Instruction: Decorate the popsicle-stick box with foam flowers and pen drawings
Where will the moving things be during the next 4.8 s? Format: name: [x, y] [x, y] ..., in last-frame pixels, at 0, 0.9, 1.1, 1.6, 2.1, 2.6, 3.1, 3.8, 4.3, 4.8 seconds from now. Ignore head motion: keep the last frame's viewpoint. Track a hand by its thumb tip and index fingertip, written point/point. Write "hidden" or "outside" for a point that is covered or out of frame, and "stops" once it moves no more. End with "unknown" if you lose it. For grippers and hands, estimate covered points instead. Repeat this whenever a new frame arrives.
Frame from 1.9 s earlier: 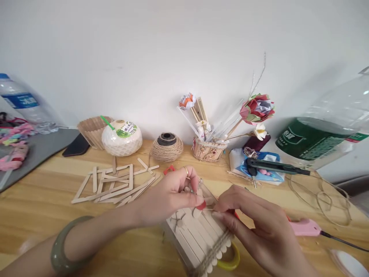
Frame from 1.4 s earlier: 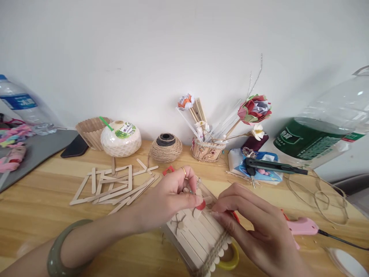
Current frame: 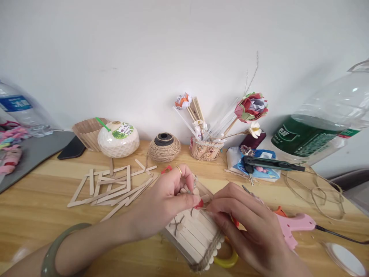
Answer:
popsicle-stick box with flower decoration: [193, 228] [194, 224] [193, 218] [183, 185] [178, 169] [161, 158] [184, 197] [185, 197] [191, 205] [197, 215]
left hand: [200, 196]/[187, 190] [202, 197]/[188, 190] [200, 192]/[184, 187] [194, 172]/[175, 155] [183, 160]/[170, 140] [169, 143]/[154, 131] [191, 184]/[181, 153] [189, 198]/[183, 155] [197, 210]/[184, 155] [198, 228]/[188, 165]
right hand: [214, 208]/[210, 217] [219, 214]/[206, 226] [217, 212]/[215, 223] [239, 166]/[232, 166] [221, 213]/[212, 216] [202, 231]/[199, 240] [273, 158]/[275, 155] [271, 158]/[268, 160] stops

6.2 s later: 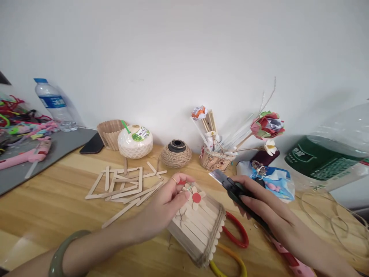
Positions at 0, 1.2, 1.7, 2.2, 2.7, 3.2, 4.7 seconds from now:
black and green utility knife: [247, 204] [237, 196] [238, 196] [242, 201] [238, 202] [235, 198] [240, 201]
left hand: [191, 190]/[193, 184] [184, 186]/[191, 190] [184, 186]/[191, 189] [183, 187]/[191, 192] [184, 187]/[190, 191] [184, 188]/[190, 193] [183, 189]/[186, 194]
right hand: [243, 193]/[228, 183] [215, 200]/[229, 206] [214, 202]/[229, 206] [214, 204]/[232, 213] [214, 206]/[231, 214] [212, 203]/[226, 206] [213, 203]/[229, 210]

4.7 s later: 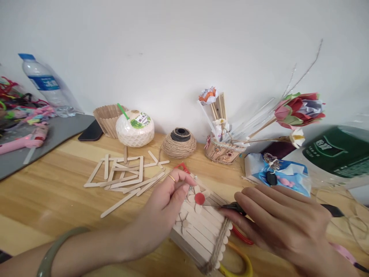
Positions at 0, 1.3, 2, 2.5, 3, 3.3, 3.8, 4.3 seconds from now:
popsicle-stick box with flower decoration: [201, 226] [199, 229] [190, 246] [190, 248] [189, 244] stops
black and green utility knife: [267, 209] [259, 200] [266, 221] [265, 223] [258, 218] [264, 222] [265, 225] [263, 225]
left hand: [186, 183]/[190, 189] [200, 192]/[196, 185] [201, 212]/[199, 210] [204, 214]/[200, 209] [199, 210]/[195, 206] [198, 209]/[194, 206] [199, 210]/[194, 205] [201, 207]/[193, 204]
right hand: [223, 202]/[240, 209] [244, 190]/[229, 197] [221, 217]/[228, 231] [218, 222]/[222, 233] [217, 216]/[224, 229] [214, 217]/[221, 229] [215, 219]/[225, 235] [211, 223]/[222, 239]

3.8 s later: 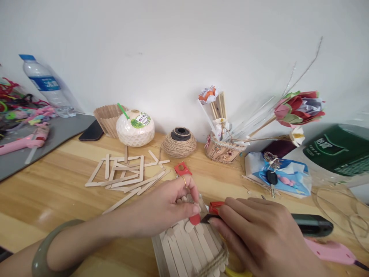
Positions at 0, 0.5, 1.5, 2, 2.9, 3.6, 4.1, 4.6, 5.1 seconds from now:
popsicle-stick box with flower decoration: [190, 242] [190, 242] [190, 243] [192, 251] [191, 252] [190, 254] [192, 256] [192, 257] [192, 249]
black and green utility knife: [265, 222] [263, 223] [257, 215] [264, 221] [252, 217] [258, 217] [262, 220] [268, 232] [277, 247]
left hand: [199, 208]/[195, 204] [201, 206]/[193, 203] [199, 207]/[192, 205] [202, 215]/[195, 212] [199, 214]/[193, 213] [202, 215]/[193, 214] [202, 217]/[195, 217] [204, 223]/[195, 217] [203, 212]/[195, 216]
right hand: [215, 217]/[225, 233] [211, 221]/[222, 237] [215, 214]/[223, 228] [215, 224]/[225, 234] [212, 221]/[222, 233] [217, 221]/[231, 236] [215, 227]/[226, 238] [245, 230]/[245, 244] [238, 237]/[229, 249]

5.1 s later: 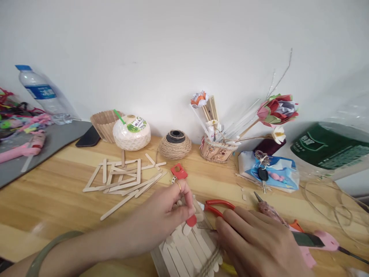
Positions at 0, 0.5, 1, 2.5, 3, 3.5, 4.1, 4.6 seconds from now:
black and green utility knife: [262, 235] [262, 238] [263, 241] hidden hidden [248, 233] [248, 233] [250, 235]
left hand: [196, 208]/[189, 212] [193, 209]/[189, 212] [193, 207]/[189, 212] [196, 198]/[191, 209] [195, 203]/[194, 209] [196, 197]/[196, 208] [201, 204]/[202, 211] [200, 208]/[191, 201]
right hand: [228, 229]/[221, 241] [227, 226]/[218, 234] [225, 222]/[218, 232] unknown

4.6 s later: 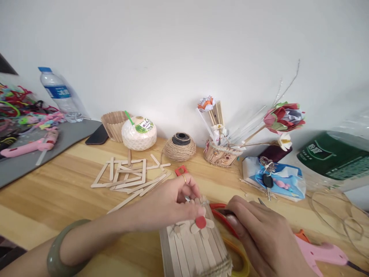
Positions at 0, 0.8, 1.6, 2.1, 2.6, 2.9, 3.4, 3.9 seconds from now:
popsicle-stick box with flower decoration: [195, 243] [196, 221] stops
black and green utility knife: [254, 239] [261, 245] [264, 248] [269, 247] [267, 247] [271, 250] [275, 253] [267, 247]
left hand: [204, 209]/[195, 202] [203, 207]/[201, 192] [204, 206]/[201, 198] stops
right hand: [230, 215]/[230, 230] [222, 218]/[222, 230] [223, 217]/[222, 233] [226, 217]/[227, 235] [222, 217]/[222, 231] [223, 218]/[226, 235] [222, 222]/[224, 238] [223, 219]/[225, 237]

